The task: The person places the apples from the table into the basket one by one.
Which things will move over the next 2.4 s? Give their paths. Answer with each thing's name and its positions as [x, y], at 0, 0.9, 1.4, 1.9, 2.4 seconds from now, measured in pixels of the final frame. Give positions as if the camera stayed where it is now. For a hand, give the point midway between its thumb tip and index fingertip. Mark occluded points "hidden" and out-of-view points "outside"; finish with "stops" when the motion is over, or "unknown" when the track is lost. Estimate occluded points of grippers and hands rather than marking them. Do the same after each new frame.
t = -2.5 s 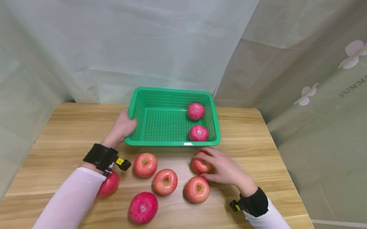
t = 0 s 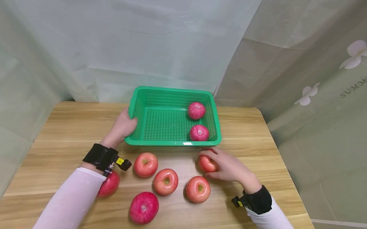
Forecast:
red-orange apple: [209, 162] [218, 164] [214, 158] [208, 148] [202, 134]
right hand: [197, 166] [205, 169] [201, 162] [196, 151] [190, 137]

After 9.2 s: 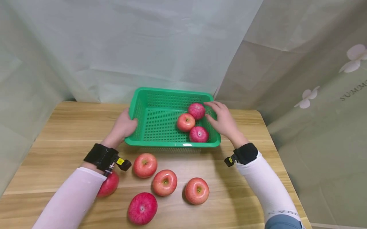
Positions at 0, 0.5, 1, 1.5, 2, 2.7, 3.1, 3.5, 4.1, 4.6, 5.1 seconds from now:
left hand: [129, 115] [130, 115] [129, 115] [130, 115] [129, 114] [126, 104] [143, 110] [185, 159] [196, 188] [197, 194] [196, 199]
right hand: [199, 109] [207, 106] [204, 110] [203, 113] stops

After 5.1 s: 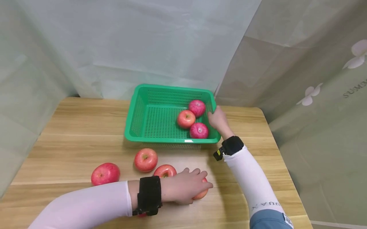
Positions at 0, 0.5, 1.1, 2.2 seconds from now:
red-orange apple: [196, 187] [196, 187] [197, 187] [187, 174]
left hand: [196, 196] [198, 194] [198, 192] [185, 179]

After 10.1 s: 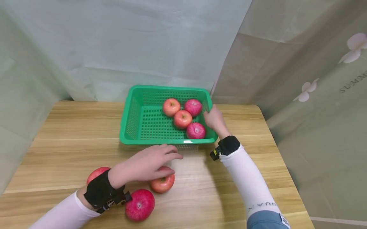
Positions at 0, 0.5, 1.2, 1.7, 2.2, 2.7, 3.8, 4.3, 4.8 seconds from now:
red-orange apple: [162, 180] [162, 180] [162, 180] [163, 180] [162, 180] [164, 180] [168, 175] [169, 160] [170, 147]
left hand: [171, 167] [167, 180] [161, 190] [161, 193] [160, 192] [159, 186] [165, 183] [167, 166] [169, 153]

